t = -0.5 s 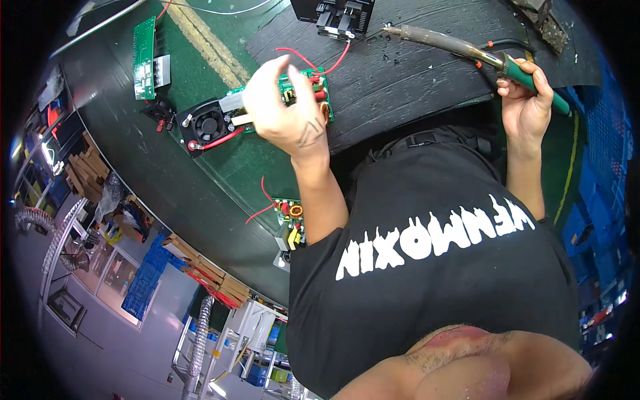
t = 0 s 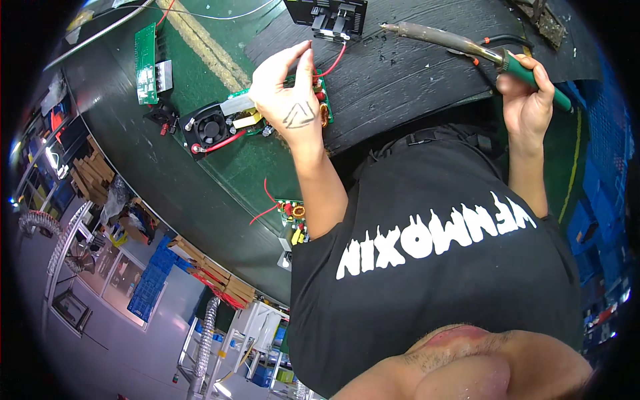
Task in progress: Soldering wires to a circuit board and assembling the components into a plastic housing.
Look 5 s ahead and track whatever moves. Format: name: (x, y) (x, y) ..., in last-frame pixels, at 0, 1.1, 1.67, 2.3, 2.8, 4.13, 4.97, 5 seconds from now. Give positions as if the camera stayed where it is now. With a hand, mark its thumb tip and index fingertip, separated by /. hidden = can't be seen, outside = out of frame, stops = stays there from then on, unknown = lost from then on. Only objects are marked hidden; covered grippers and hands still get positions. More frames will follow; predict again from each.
green-handled soldering iron: (482, 52) (476, 52) (474, 50) (476, 53) (464, 55) (454, 59) stops
thin red wire: (297, 60) (333, 58) (323, 63) (333, 71) (332, 75) (330, 77) (335, 75) (335, 75)
black plastic socket panel: (328, 14) (328, 14) (328, 14) (328, 16) (329, 20) (325, 27) stops
left hand: (310, 54)/(302, 45) (335, 60)/(327, 51) (342, 52)/(334, 47) (347, 55)/(343, 50) (343, 54)/(339, 51) (349, 35)/(341, 33) (343, 52)/(340, 48) (344, 52)/(340, 47)
right hand: (540, 72)/(521, 60) (534, 68)/(514, 58) (531, 65)/(511, 55) (533, 69)/(514, 57) (526, 69)/(504, 59) (512, 71)/(492, 62) (519, 75)/(499, 64) (521, 75)/(500, 64)

